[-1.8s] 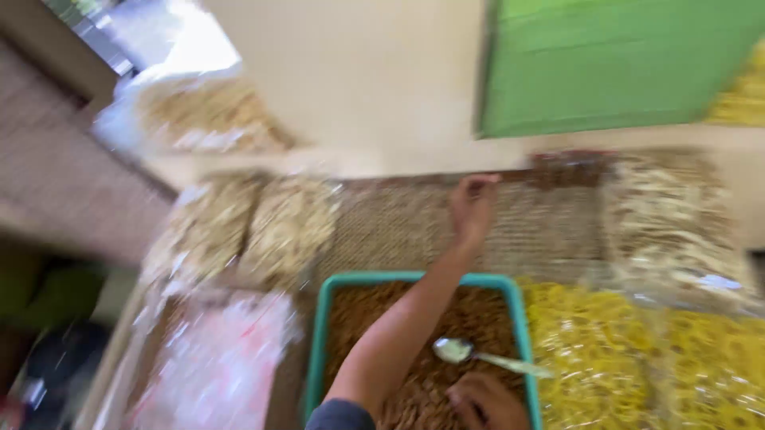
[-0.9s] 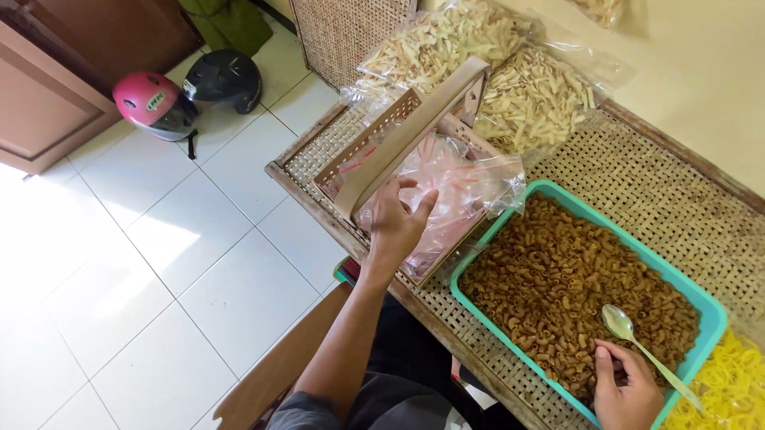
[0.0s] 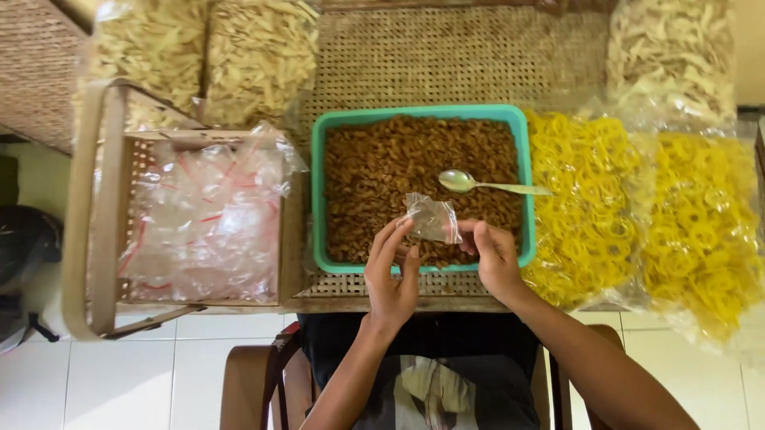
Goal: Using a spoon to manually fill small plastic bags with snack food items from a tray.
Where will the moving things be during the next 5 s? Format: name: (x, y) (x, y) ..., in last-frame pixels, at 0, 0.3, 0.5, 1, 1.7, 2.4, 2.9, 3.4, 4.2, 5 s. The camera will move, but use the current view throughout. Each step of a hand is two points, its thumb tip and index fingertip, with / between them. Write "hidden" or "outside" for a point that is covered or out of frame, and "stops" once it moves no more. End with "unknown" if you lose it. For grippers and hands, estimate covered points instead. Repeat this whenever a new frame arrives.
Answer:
metal spoon: (483, 184) (483, 184) (483, 184) (483, 184) (483, 184) (483, 184) (483, 184) (481, 189) (503, 169) (494, 172)
small clear zip bag: (432, 219) (443, 221) (443, 228) (435, 231) (435, 218) (443, 239) (433, 244) (410, 222) (390, 215) (406, 223)
left hand: (407, 248)/(409, 224) (419, 249)/(428, 238) (430, 250)/(419, 252) (406, 224)/(409, 229) (427, 235)/(405, 211) (459, 255)/(441, 231) (447, 259)/(435, 232) (433, 237)/(408, 198) (419, 221)/(396, 205) (433, 231)/(413, 210)
right hand: (481, 222)/(446, 229) (471, 218)/(455, 232) (463, 223)/(454, 224) (460, 227)/(452, 232) (456, 231)/(456, 235) (452, 239)/(454, 245) (433, 261)/(437, 263) (516, 197)/(535, 184) (542, 175)/(520, 175) (559, 166)/(530, 175)

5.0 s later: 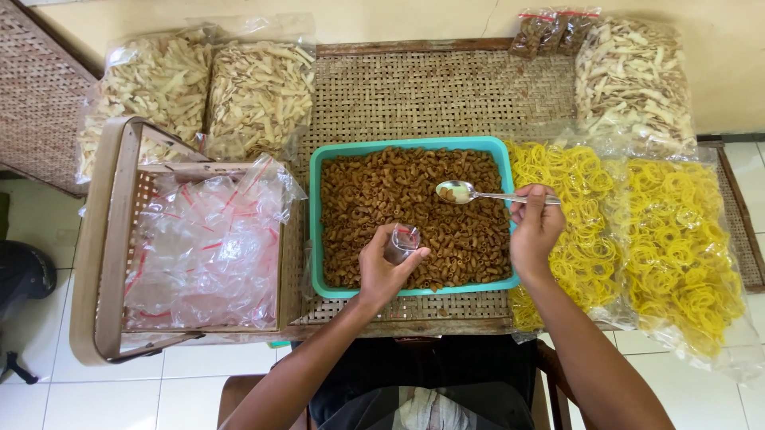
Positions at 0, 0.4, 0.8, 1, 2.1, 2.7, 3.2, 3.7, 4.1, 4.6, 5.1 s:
metal spoon: (483, 195) (465, 214) (478, 200) (485, 196) (481, 199) (490, 192) (487, 196) (463, 224) (482, 197) (489, 195) (453, 231)
right hand: (542, 187)/(516, 196) (518, 214)/(496, 220) (513, 195)/(493, 201) (531, 194)/(510, 199) (533, 194)/(512, 200) (532, 193)/(512, 200) (535, 194)/(514, 201) (517, 215)/(499, 226) (520, 192)/(504, 199) (539, 191)/(518, 198) (505, 229)/(488, 238)

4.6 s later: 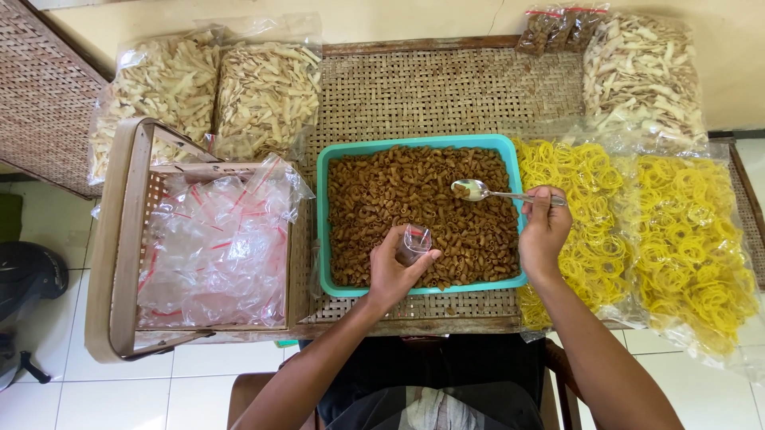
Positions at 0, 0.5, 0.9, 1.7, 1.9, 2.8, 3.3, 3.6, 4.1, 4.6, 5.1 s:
metal spoon: (496, 193) (460, 231) (481, 197) (457, 232) (494, 192) (485, 205) (484, 196) (480, 199) (484, 197) (469, 226) (484, 193)
right hand: (547, 189)/(526, 196) (512, 228)/(495, 237) (522, 193)/(503, 199) (512, 226)/(495, 234) (536, 196)/(518, 200) (543, 203)/(522, 209) (523, 196)/(505, 200) (518, 199)/(502, 202) (533, 198)/(516, 201) (521, 225)/(504, 229) (527, 193)/(510, 198)

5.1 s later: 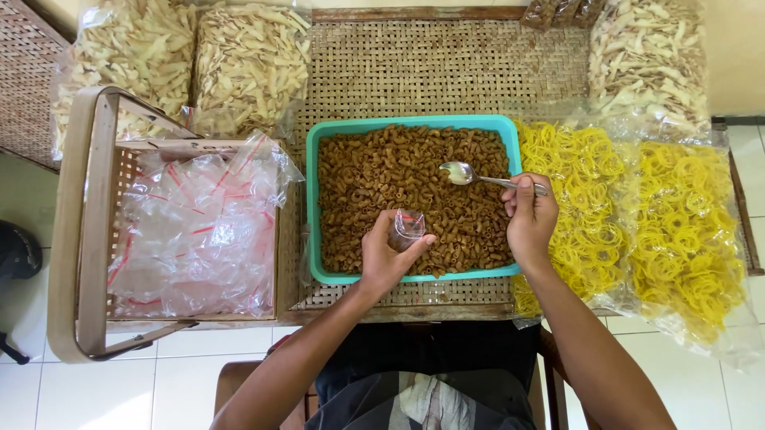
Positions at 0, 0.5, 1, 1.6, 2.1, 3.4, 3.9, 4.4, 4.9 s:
metal spoon: (484, 179) (480, 183) (472, 188) (460, 219) (484, 179) (482, 201) (480, 186) (495, 181) (495, 181)
right hand: (529, 180)/(510, 185) (524, 182)/(505, 186) (518, 183)/(500, 188) (520, 212)/(502, 219) (522, 180)/(505, 182) (540, 196)/(520, 204) (516, 182)/(501, 187) (545, 176)/(526, 182) (544, 176)/(526, 182)

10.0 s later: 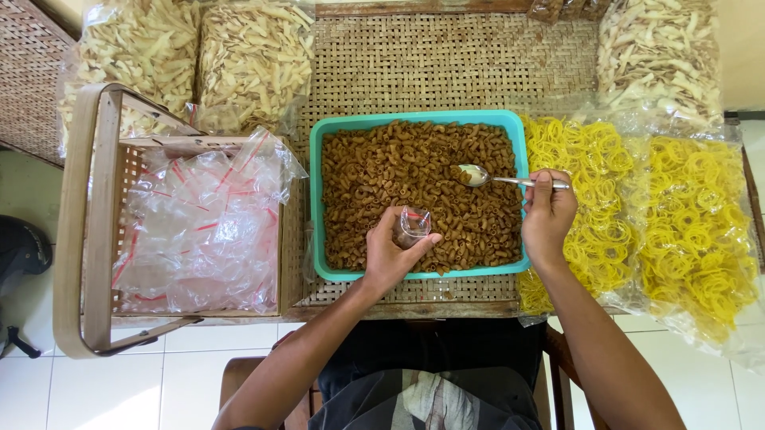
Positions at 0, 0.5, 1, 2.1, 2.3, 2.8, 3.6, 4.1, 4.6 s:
metal spoon: (501, 179) (493, 179) (465, 217) (505, 175) (502, 176) (497, 179) (495, 178) (489, 202) (491, 181)
right hand: (547, 174)/(529, 177) (542, 174)/(523, 177) (526, 203)/(506, 213) (557, 172)/(537, 176) (559, 176)/(540, 180) (547, 188)/(529, 188) (554, 180)/(533, 183) (558, 207)/(523, 199) (528, 186)/(509, 187)

